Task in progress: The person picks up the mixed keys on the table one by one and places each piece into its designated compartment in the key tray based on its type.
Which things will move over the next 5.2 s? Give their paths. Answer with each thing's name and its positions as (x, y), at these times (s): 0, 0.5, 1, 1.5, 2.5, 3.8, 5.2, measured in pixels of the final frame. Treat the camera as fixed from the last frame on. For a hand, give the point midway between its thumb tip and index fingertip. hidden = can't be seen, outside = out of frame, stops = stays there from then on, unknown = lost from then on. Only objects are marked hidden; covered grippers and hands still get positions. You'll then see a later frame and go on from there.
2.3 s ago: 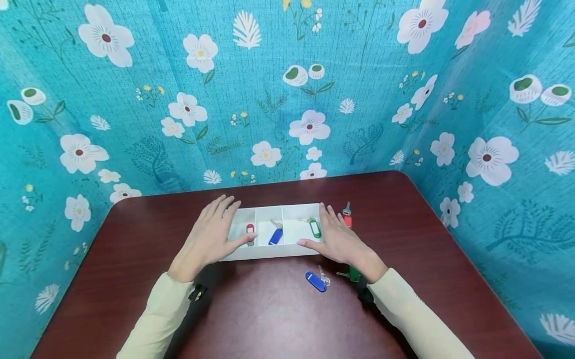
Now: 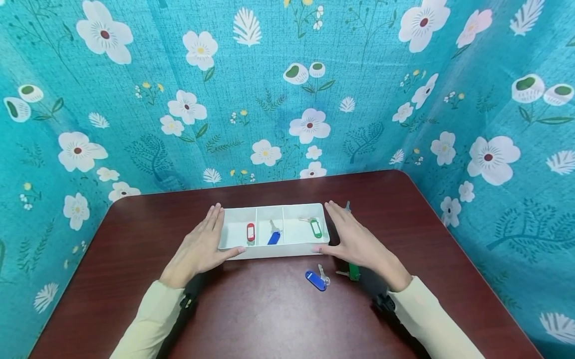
right hand: (325, 226) (328, 237) (328, 253) (328, 267) (324, 282) (321, 281) (323, 287)

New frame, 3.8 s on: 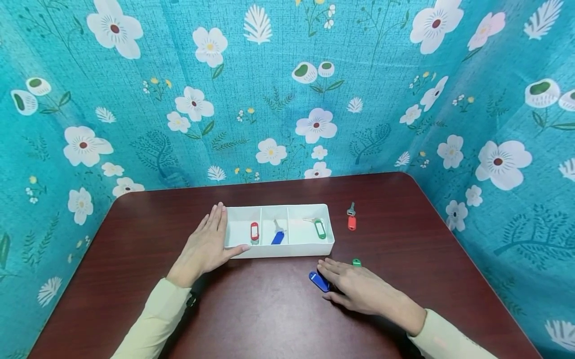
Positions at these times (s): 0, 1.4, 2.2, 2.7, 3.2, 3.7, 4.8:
key with blue tag: (320, 281) (317, 285) (316, 287) (315, 280) (315, 282) (314, 271) (309, 250)
right hand: (326, 282) (328, 288) (335, 292) (334, 284) (329, 283) (324, 268) (321, 250)

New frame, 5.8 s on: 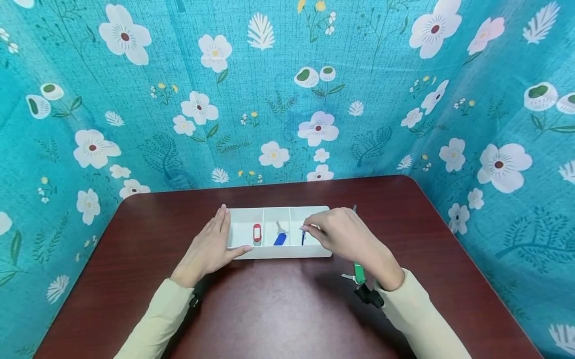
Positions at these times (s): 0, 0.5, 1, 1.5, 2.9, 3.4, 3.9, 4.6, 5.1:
key with blue tag: (304, 236) (298, 226) (290, 221) (283, 217) (272, 211) (271, 212) (270, 213) (270, 216) (268, 219)
right hand: (314, 235) (304, 220) (295, 214) (287, 210) (274, 205) (274, 205) (272, 206) (272, 210) (271, 213)

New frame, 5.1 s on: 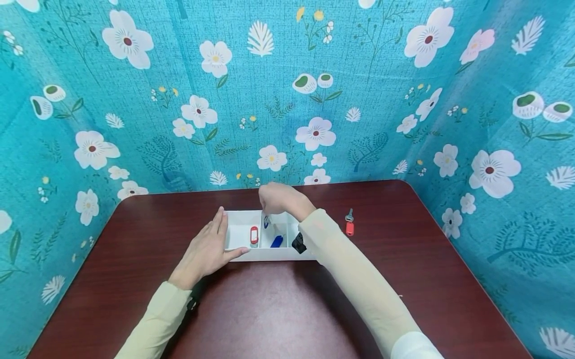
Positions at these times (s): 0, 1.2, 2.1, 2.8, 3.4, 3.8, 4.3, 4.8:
key with blue tag: (266, 221) (267, 228) (267, 232) stops
right hand: (268, 215) (270, 217) (269, 219) (274, 223) (278, 224) (277, 227) (283, 230) (296, 233)

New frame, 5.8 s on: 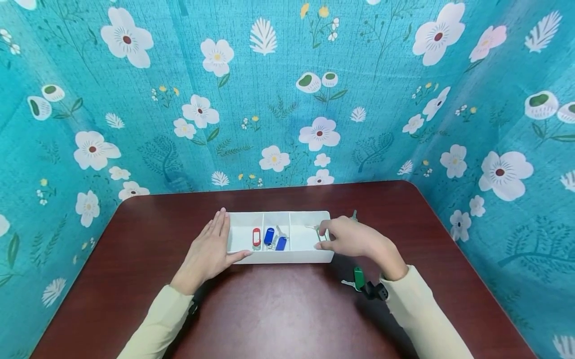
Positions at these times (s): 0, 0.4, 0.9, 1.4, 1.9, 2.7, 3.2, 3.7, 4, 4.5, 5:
right hand: (323, 244) (334, 255) (343, 257) (358, 267) (360, 270) (362, 277) (363, 282) (362, 281) (363, 281) (363, 283) (364, 288)

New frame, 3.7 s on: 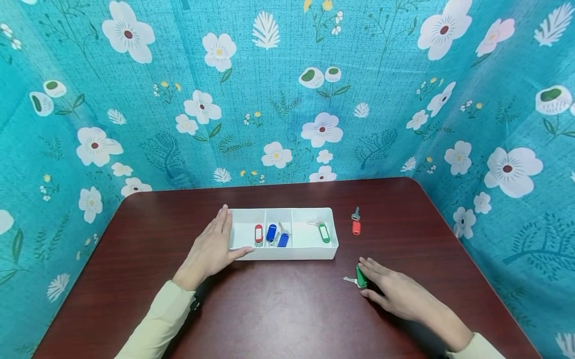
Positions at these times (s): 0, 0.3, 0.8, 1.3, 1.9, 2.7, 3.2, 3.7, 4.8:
key with green tag: (360, 277) (360, 277) (359, 279) (360, 278) (361, 276) (358, 268) (359, 267) (356, 260) (346, 242)
right hand: (365, 279) (366, 278) (366, 281) (367, 286) (369, 288) (371, 274) (370, 268) (368, 258) (354, 239)

